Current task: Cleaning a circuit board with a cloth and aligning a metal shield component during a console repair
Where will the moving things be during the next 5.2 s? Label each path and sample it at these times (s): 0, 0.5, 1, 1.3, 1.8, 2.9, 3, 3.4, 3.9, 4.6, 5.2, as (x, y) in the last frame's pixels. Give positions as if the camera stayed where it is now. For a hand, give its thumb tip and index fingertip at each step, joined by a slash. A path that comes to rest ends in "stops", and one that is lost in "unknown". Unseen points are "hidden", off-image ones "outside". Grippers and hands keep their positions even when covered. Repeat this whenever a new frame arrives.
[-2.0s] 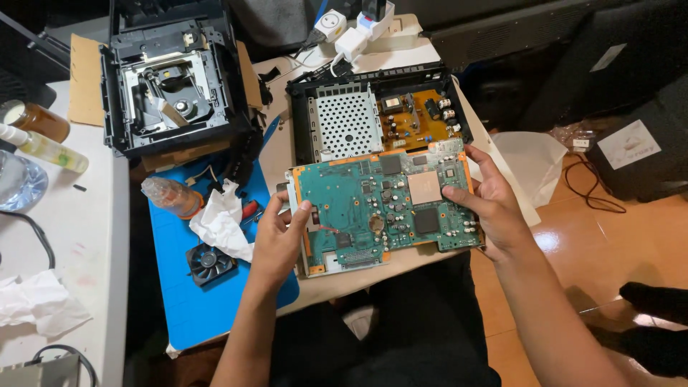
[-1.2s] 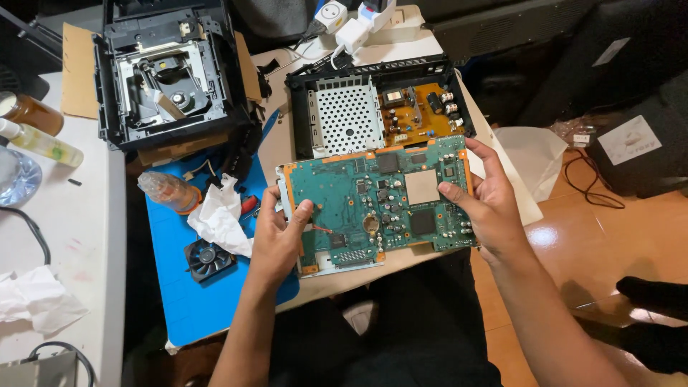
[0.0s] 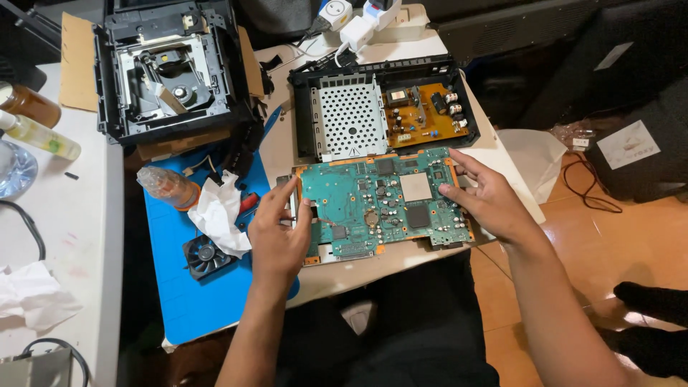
green circuit board: (382, 205) (376, 204) (354, 199) (351, 200) (359, 203) (353, 209) stops
perforated metal shield: (349, 116) (349, 116) (346, 117) (343, 94) (348, 100) (360, 102) (351, 134) (343, 198) (341, 202) (346, 202) (375, 186)
left hand: (302, 201)/(293, 176) (300, 202)/(297, 185) (298, 204)/(293, 186) (298, 204)/(294, 189) (300, 205)/(295, 189) (283, 198)/(288, 184) (274, 199)/(284, 177) (307, 213)/(282, 172) (318, 214)/(290, 177) (321, 213)/(295, 178) (234, 222)/(182, 192)
right hand: (440, 191)/(445, 151) (406, 135)/(410, 123) (375, 108)/(382, 101) (377, 87)/(389, 86) (380, 102)/(389, 96) (398, 87)/(409, 86) (380, 114)/(389, 109) (380, 188)/(387, 174) (363, 203)/(383, 171) (373, 204)/(373, 180) (410, 181)/(392, 176)

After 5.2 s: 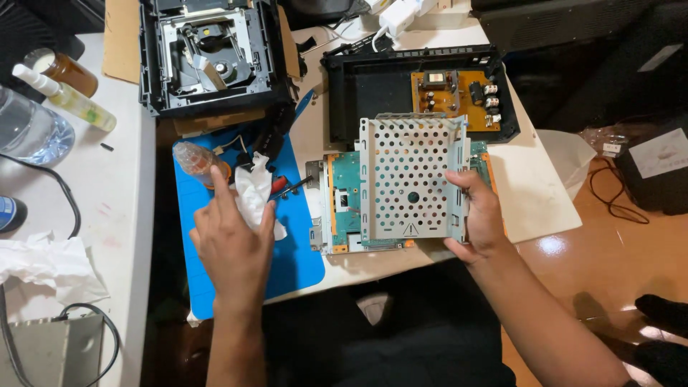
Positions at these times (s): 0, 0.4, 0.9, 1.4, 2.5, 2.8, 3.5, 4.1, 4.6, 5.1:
green circuit board: (406, 199) (406, 199) (406, 199) (409, 200) (422, 139) (411, 104) (405, 106) stops
perforated metal shield: (413, 180) (405, 188) (396, 187) (513, 167) (540, 89) (500, 60) (509, 87) (407, 186) (378, 181) (368, 188)
crumpled white tissue: (256, 193) (275, 201) (280, 205) (274, 201) (274, 201) (274, 201) (274, 201) (274, 201) (274, 201) (290, 195)
left hand: (266, 206)/(218, 173) (269, 199)/(267, 192) (305, 211)/(293, 195) (341, 212)/(317, 193) (353, 131)/(344, 131) (338, 106)/(331, 111) (338, 131)/(328, 107) (368, 215)/(361, 189) (264, 209)/(263, 200) (305, 221)/(310, 207)
right hand: (449, 176)/(429, 170) (437, 169)/(414, 172) (425, 177)/(405, 172) (549, 168)/(542, 155) (575, 99)/(567, 83) (530, 63)/(527, 67) (535, 98)/(536, 95) (437, 185)/(431, 174) (414, 178)/(403, 171) (403, 185)/(391, 172)

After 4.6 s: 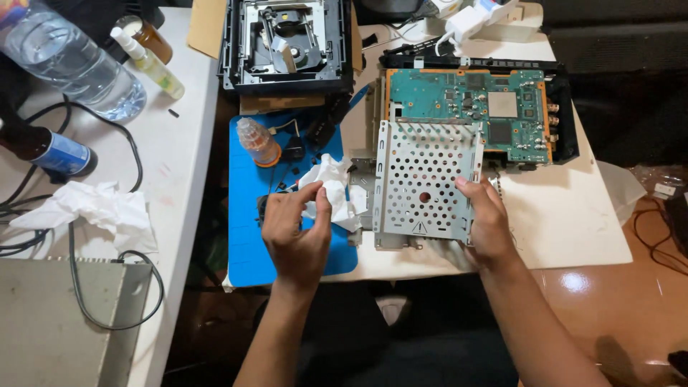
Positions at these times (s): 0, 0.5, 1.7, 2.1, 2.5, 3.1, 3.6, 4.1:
perforated metal shield: (427, 181) (417, 186) (349, 164) (338, 168) (379, 173) (446, 158) (426, 173) (430, 179)
small spray bottle with yellowish liquid: (154, 68) (154, 68) (154, 68) (141, 57) (141, 70) (230, 170) (351, 164) (375, 176)
left hand: (320, 189)/(322, 181) (353, 208)/(362, 195) (173, 77)/(111, 65) (174, 71)/(135, 68) (163, 71)/(139, 75) (265, 166)/(169, 104) (364, 170)/(366, 106) (370, 176)/(400, 140)
right hand: (466, 183)/(454, 175) (455, 188)/(442, 174) (373, 157)/(380, 149) (369, 162)/(371, 153) (407, 166)/(405, 158) (486, 148)/(472, 142) (475, 176)/(473, 153) (480, 171)/(473, 136)

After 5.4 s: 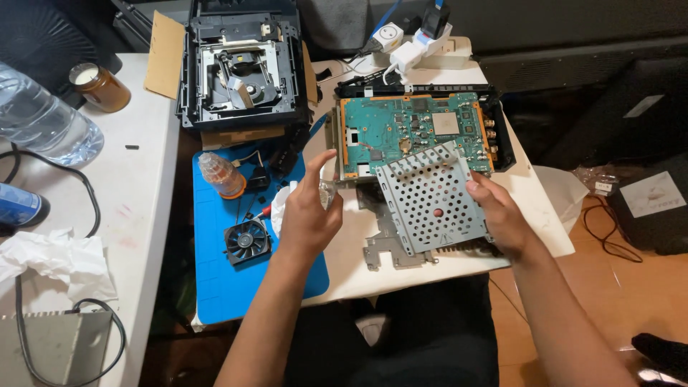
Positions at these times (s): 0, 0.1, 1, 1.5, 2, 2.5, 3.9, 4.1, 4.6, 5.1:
perforated metal shield: (432, 200) (439, 199) (356, 214) (356, 225) stops
small spray bottle with yellowish liquid: (326, 185) (323, 184) (278, 226) hidden hidden hidden hidden hidden hidden hidden
dark metal plate with silver heatsink fins: (419, 236) (424, 233) (460, 218) stops
left hand: (331, 199)/(332, 154) (331, 196)/(329, 152) (286, 236)/(286, 190) (297, 241)/(315, 194) (300, 238)/(315, 198) (308, 278)/(321, 240) (333, 218)/(347, 168) (334, 216)/(347, 170) (305, 232)/(317, 188) (324, 253)/(339, 213)
right hand: (464, 186)/(450, 173) (483, 184)/(468, 172) (386, 201)/(370, 193) (393, 210)/(379, 196) (396, 210)/(383, 196) (390, 207)/(385, 195) (385, 201)/(368, 186) (383, 208)/(370, 189) (380, 208)/(367, 190) (379, 211)/(364, 191)

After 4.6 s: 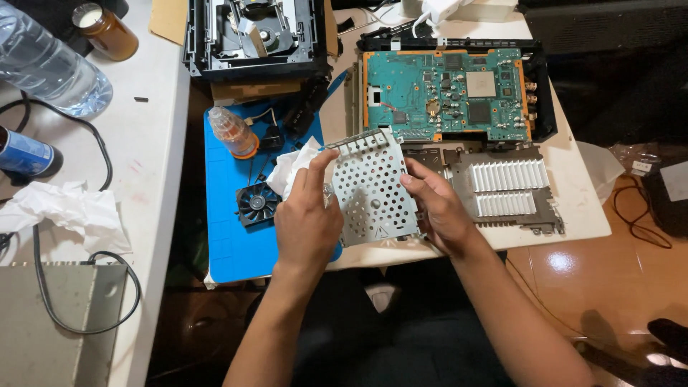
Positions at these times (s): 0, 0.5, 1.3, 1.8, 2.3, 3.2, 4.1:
perforated metal shield: (370, 187) (369, 188) (384, 185) (385, 190) (379, 190) (384, 193) (378, 190)
crumpled white tissue: (294, 169) (294, 169) (294, 169) (333, 165) (372, 178) (409, 149) (413, 141)
left hand: (319, 197)/(333, 149) (337, 220)/(356, 178) (273, 175)/(272, 142) (324, 175)/(326, 146) (349, 171)/(356, 158) (389, 161)/(394, 157) (399, 158)/(406, 151)
right hand: (401, 176)/(387, 154) (400, 178)/(384, 156) (422, 179)/(407, 157) (423, 183)/(407, 162) (408, 182)/(395, 152) (411, 190)/(400, 158) (410, 188)/(400, 159)

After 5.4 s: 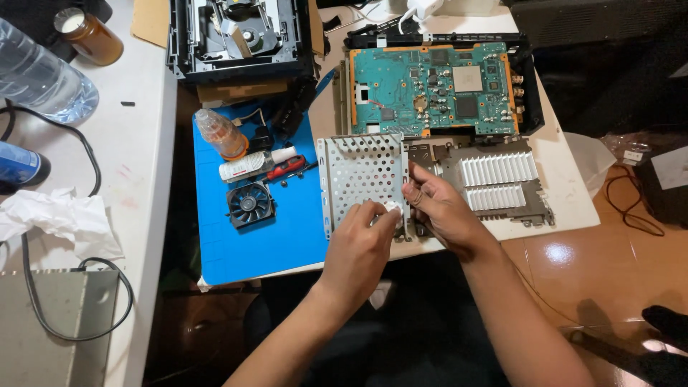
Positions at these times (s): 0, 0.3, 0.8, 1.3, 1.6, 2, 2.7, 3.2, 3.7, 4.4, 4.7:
crumpled white tissue: (391, 211) (391, 229) (376, 141) (382, 151) (386, 194) (389, 224) (363, 150) (372, 138) (372, 147) (374, 172) (375, 184)
left hand: (391, 222)/(396, 219) (383, 248)/(395, 239) (370, 151)/(380, 141) (377, 162)/(386, 152) (376, 204)/(386, 198) (378, 237)/(392, 231) (354, 161)/(368, 156) (359, 149)/(370, 139) (365, 154)/(372, 145) (369, 178)/(375, 169) (368, 192)/(374, 187)
right hand: (397, 186)/(394, 158) (403, 184)/(387, 165) (392, 178)/(389, 144) (393, 182)/(386, 147) (395, 178)/(392, 145) (394, 179)/(392, 146) (396, 180)/(390, 146) (394, 180)/(388, 146) (396, 180)/(388, 154) (396, 180)/(393, 150) (403, 184)/(399, 156)

